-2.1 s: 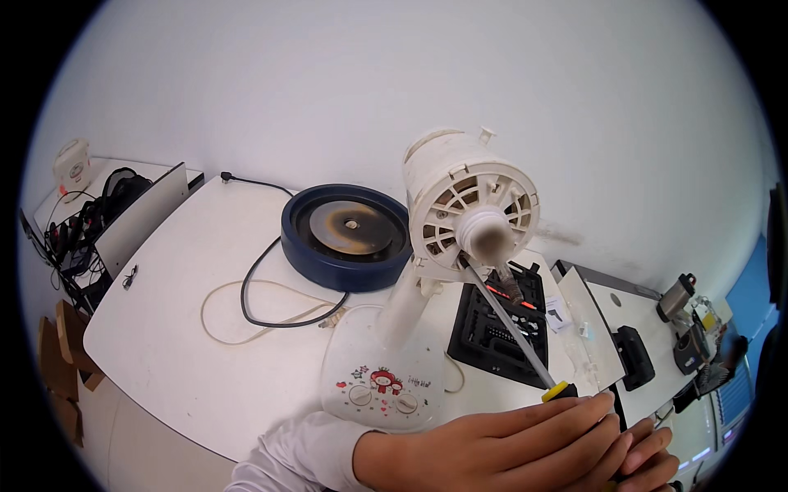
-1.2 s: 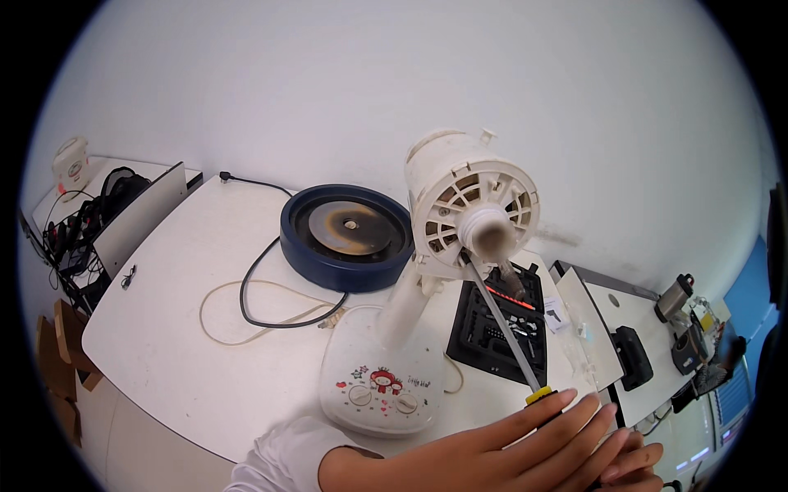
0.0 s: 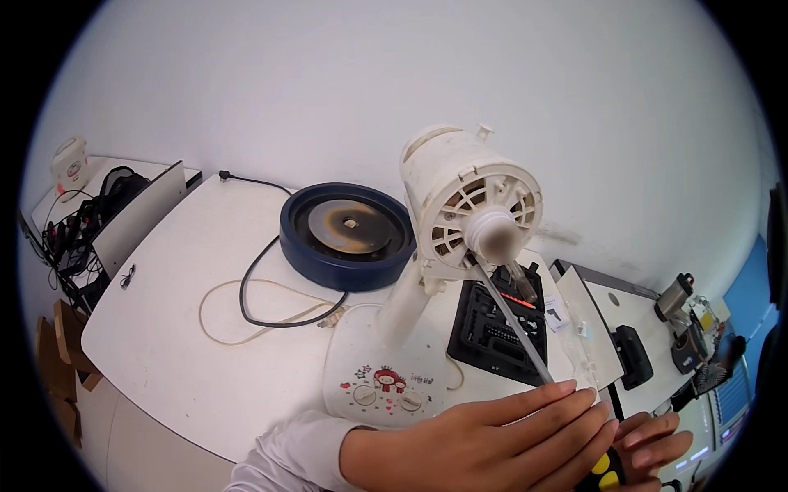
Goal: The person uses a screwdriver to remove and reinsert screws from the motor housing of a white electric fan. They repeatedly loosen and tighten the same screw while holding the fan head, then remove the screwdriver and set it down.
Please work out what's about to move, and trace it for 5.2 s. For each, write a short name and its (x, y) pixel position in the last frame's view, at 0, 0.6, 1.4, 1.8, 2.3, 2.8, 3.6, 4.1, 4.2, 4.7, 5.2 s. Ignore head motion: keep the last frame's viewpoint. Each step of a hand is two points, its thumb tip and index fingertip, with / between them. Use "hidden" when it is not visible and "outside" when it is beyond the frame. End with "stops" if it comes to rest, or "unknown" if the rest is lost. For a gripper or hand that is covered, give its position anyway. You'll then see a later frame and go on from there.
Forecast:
black and yellow screwdriver: (548, 379) (555, 378) (561, 381) (559, 358) (555, 363) (564, 375) (554, 381) (542, 365) (545, 361) (548, 362) (564, 364)
left hand: (591, 443)/(611, 420) (590, 440)/(624, 409) (601, 432)/(639, 399) (592, 424)/(627, 396) (607, 433)/(629, 406) (612, 431)/(639, 395) (588, 423)/(623, 401) (594, 431)/(606, 406) (601, 433)/(617, 407) (600, 426)/(615, 409) (593, 417)/(613, 406)
right hand: outside outside outside outside outside outside outside outside outside outside (624, 488)/(666, 454)

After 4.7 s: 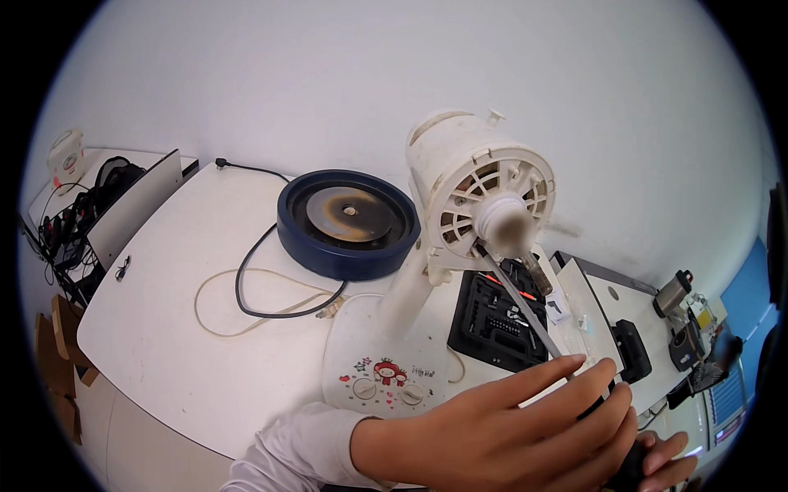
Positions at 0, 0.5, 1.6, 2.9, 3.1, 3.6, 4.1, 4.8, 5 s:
black and yellow screwdriver: (560, 359) (575, 361) (591, 372) (583, 385) (584, 387) (589, 394) (644, 407) (580, 330) (566, 328)
small metal screw: hidden hidden hidden (485, 251) (484, 250) (486, 257) (525, 303) (520, 362) (515, 363)
left hand: (612, 427)/(630, 409) (606, 417)/(628, 406) (571, 413)/(609, 366) (552, 361)/(574, 334) (553, 363)/(572, 339) (558, 372)/(576, 347) (589, 398)/(612, 379) (471, 380)/(477, 369) (469, 383)/(488, 360)
right hand: outside (631, 489)/(672, 454) unknown

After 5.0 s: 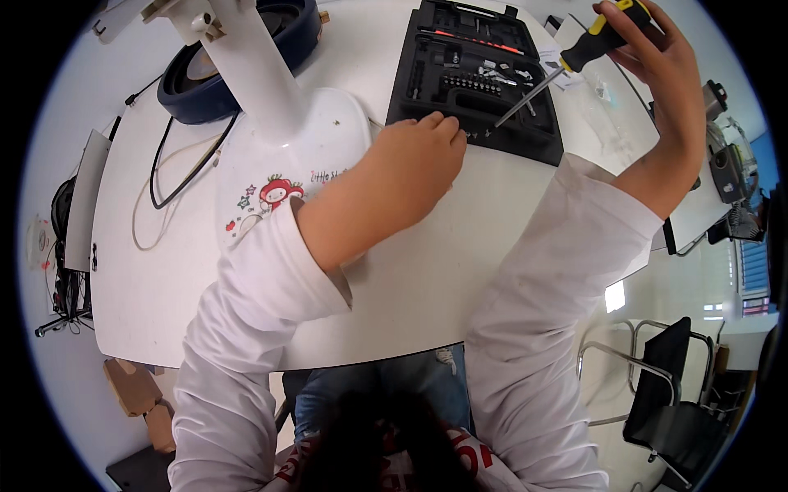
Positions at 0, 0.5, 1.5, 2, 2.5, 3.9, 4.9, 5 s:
black and yellow screwdriver: (565, 65) (556, 71) (548, 69) (553, 59) (599, 52) hidden hidden hidden
left hand: (435, 181)/(455, 140) (443, 174)/(460, 130) (453, 174)/(475, 135) (454, 173)/(477, 134) (453, 175)/(481, 129) (462, 136)/(458, 130) unknown
right hand: (603, 5)/(622, 5) (596, 9)/(604, 7) (578, 7)/(592, 3) (589, 0)/outside (673, 21)/(671, 8) unknown

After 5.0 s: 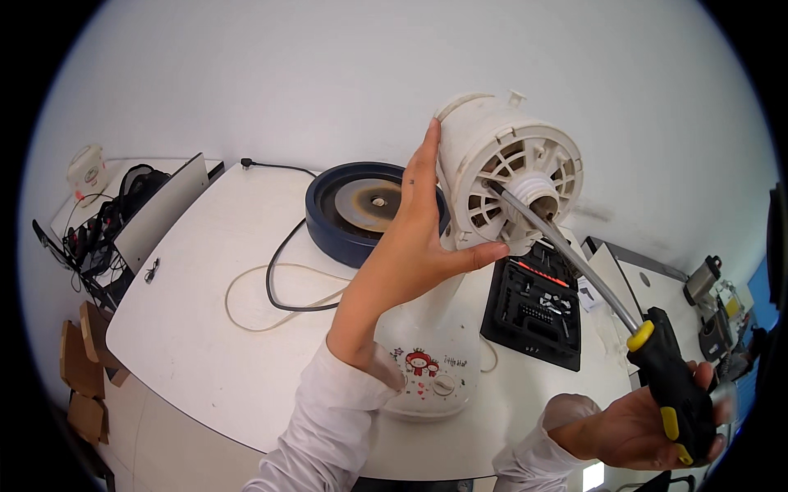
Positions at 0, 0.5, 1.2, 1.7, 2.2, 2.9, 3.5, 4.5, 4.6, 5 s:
black and yellow screwdriver: (639, 335) (627, 349) (604, 360) (595, 364) (607, 336) (588, 358) (588, 351) (558, 341) (551, 329) (577, 371)
left hand: (504, 254)/(432, 127) (502, 247)/(436, 130) (506, 248)/(435, 133) (507, 250)/(439, 137) (561, 347)/(610, 292) (625, 428)/(665, 406) (618, 424)/(656, 399) (586, 416)/(625, 394) (592, 409)/(634, 390) (582, 405)/(620, 395)

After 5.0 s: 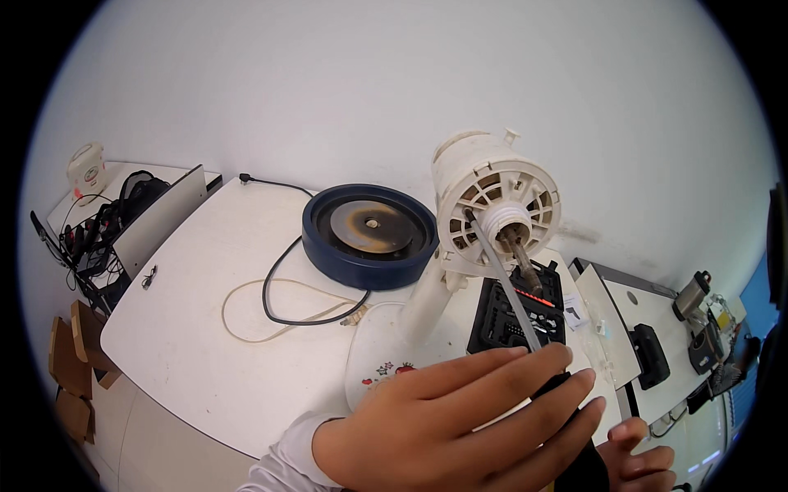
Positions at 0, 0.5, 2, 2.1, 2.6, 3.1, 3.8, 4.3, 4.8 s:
black and yellow screwdriver: (545, 375) (555, 370) (558, 368) (559, 370) (563, 370) (550, 377) (553, 381) (540, 389) (541, 393)
left hand: (551, 405)/(583, 395) (537, 401)/(567, 392) (540, 370)/(586, 349) (542, 372)/(587, 349) (553, 380)/(595, 353) (537, 388)/(584, 362) (542, 388)/(588, 361) (541, 393)/(580, 366) (543, 394)/(582, 366)
right hand: outside outside (552, 486)/outside (547, 491)/outside outside outside (514, 472)/outside (512, 490)/outside (512, 489)/outside

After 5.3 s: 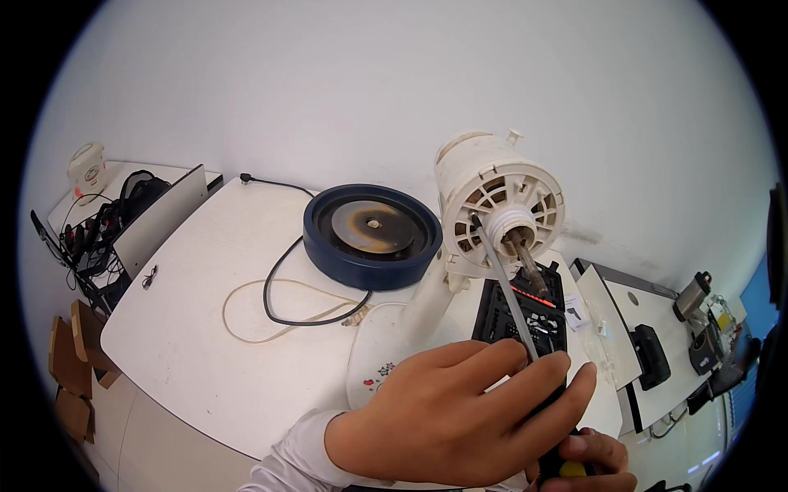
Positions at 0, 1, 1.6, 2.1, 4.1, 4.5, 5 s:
black and yellow screwdriver: (549, 392) (569, 370) (544, 362) (546, 380) (577, 399) (572, 402) (571, 401)
small metal screw: hidden (481, 218) (474, 221) (475, 222) (538, 369) (531, 369) hidden
left hand: (541, 398)/(583, 374) (548, 411)/(586, 395) (534, 394)/(581, 377) (554, 390)/(577, 358) (489, 399)/(495, 386) (489, 396)/(508, 376) (506, 387)/(524, 364)
right hand: (515, 491)/outside outside (521, 483)/outside outside (602, 412)/(613, 407) (599, 416)/(607, 410) (596, 415)/(607, 409)

